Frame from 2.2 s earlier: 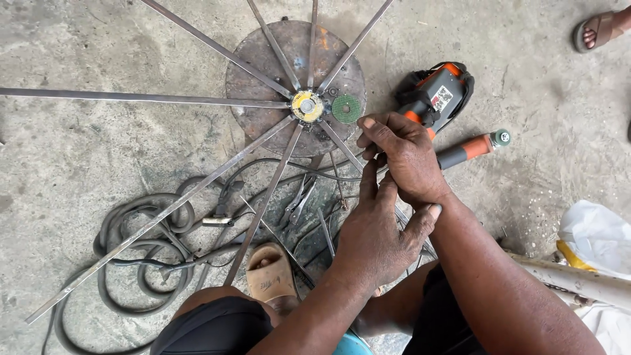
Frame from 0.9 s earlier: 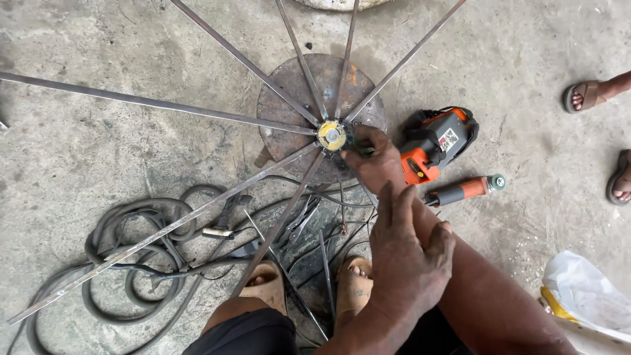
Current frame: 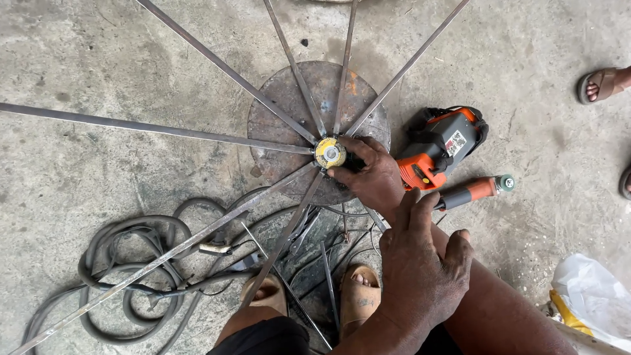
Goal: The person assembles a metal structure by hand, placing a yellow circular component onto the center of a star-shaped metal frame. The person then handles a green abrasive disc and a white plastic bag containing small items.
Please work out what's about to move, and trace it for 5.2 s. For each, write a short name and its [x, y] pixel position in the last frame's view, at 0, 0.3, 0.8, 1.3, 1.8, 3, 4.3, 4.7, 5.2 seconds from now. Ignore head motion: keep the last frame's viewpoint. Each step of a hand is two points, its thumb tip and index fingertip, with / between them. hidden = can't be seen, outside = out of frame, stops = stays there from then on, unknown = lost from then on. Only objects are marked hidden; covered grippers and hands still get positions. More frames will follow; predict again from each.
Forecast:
left hand: [461, 236]/[436, 193] [465, 227]/[440, 188] [468, 223]/[444, 184] [376, 136]/[369, 125] [305, 149]/[304, 134] [317, 151]/[314, 138] [327, 165]/[321, 135] [329, 165]/[319, 137] [332, 167]/[317, 137]
right hand: [331, 172]/[338, 140] [331, 174]/[338, 142] [332, 174]/[335, 141] [348, 173]/[347, 163] [327, 174]/[338, 131] [329, 166]/[332, 134] [332, 163]/[336, 134] [329, 162]/[333, 132] [337, 162]/[334, 136]

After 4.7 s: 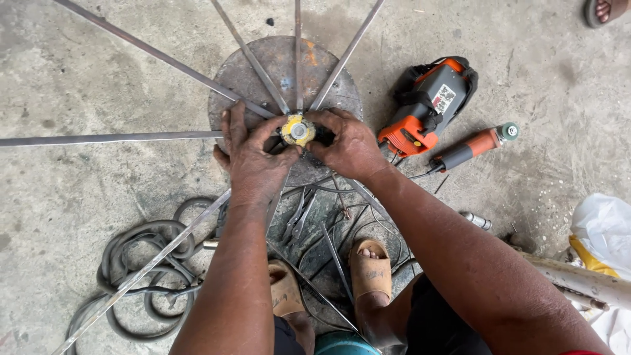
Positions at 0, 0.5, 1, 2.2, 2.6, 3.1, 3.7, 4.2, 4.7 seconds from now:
right hand: [305, 145]/[304, 114] [314, 145]/[305, 117] [315, 143]/[309, 115] [323, 127]/[319, 110] [328, 121]/[328, 114] [325, 137]/[324, 119] [323, 146]/[320, 123] [320, 152]/[316, 119] [321, 151]/[315, 120]

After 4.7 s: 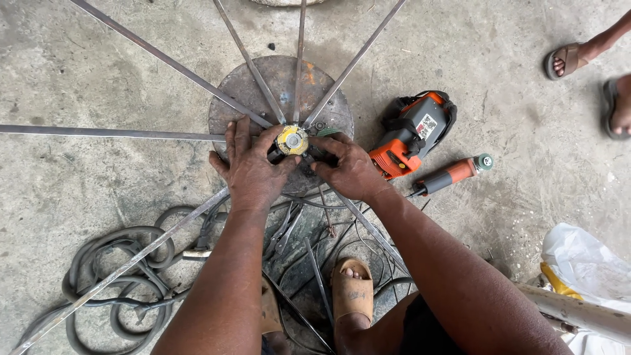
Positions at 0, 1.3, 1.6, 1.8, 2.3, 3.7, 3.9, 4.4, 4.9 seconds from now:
left hand: [299, 156]/[281, 128] [299, 156]/[280, 127] [279, 143]/[259, 118] [251, 141]/[235, 119] [249, 147]/[223, 125] [297, 153]/[276, 121] stops
right hand: [314, 166]/[310, 136] [312, 170]/[308, 139] [323, 151]/[321, 133] [334, 141]/[333, 127] [311, 151]/[309, 136] [326, 156]/[337, 128] stops

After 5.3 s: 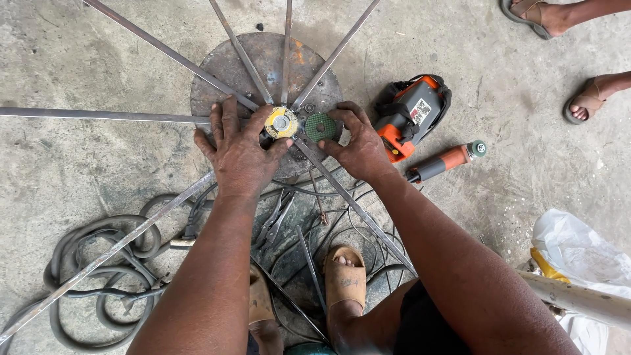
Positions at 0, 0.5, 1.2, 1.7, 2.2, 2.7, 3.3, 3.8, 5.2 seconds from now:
small worn yellow disc with metal center: [281, 123] [282, 122] [282, 123] [281, 124] [236, 102] [222, 101] [234, 104] [217, 105] [215, 106]
left hand: [289, 139]/[270, 109] [288, 139]/[271, 108] [288, 140]/[271, 109] [289, 139]/[272, 109] [249, 116]/[217, 93] [240, 114]/[203, 94] [251, 119]/[216, 93] [235, 116]/[199, 99] [236, 120]/[199, 103]
right hand: [319, 143]/[329, 113] [319, 143]/[330, 113] [318, 144]/[330, 114] [319, 144]/[330, 115] [319, 143]/[329, 114] [319, 142]/[329, 114] [320, 145]/[330, 115] [264, 164]/[281, 114] [294, 159]/[296, 131]

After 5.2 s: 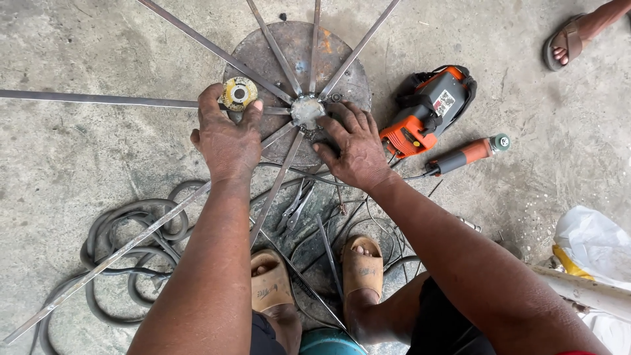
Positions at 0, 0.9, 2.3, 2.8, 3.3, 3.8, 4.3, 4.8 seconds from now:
small worn yellow disc with metal center: [239, 94] [247, 95] [307, 113] stops
left hand: [258, 107]/[223, 90] [264, 110]/[228, 85] [308, 133]/[293, 104] [309, 132]/[296, 105] [307, 132]/[291, 102] [300, 131]/[296, 112] stops
right hand: [313, 148]/[317, 119] [313, 146]/[321, 127] [322, 144]/[326, 116] stops

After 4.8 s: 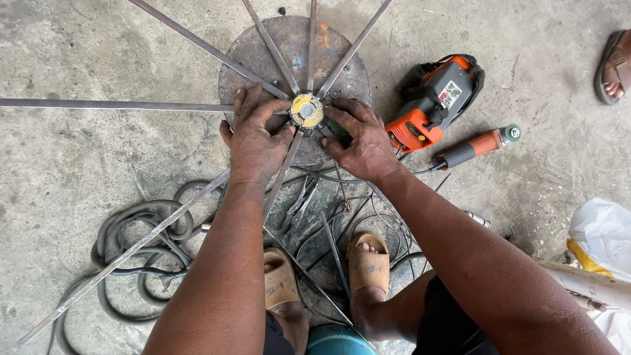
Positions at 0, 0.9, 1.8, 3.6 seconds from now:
left hand: [293, 129]/[291, 106] [297, 136]/[292, 111] [231, 116]/[214, 68] unknown
right hand: [325, 142]/[323, 108] [324, 140]/[321, 107] [442, 77]/[458, 53] [563, 256]/[568, 238]

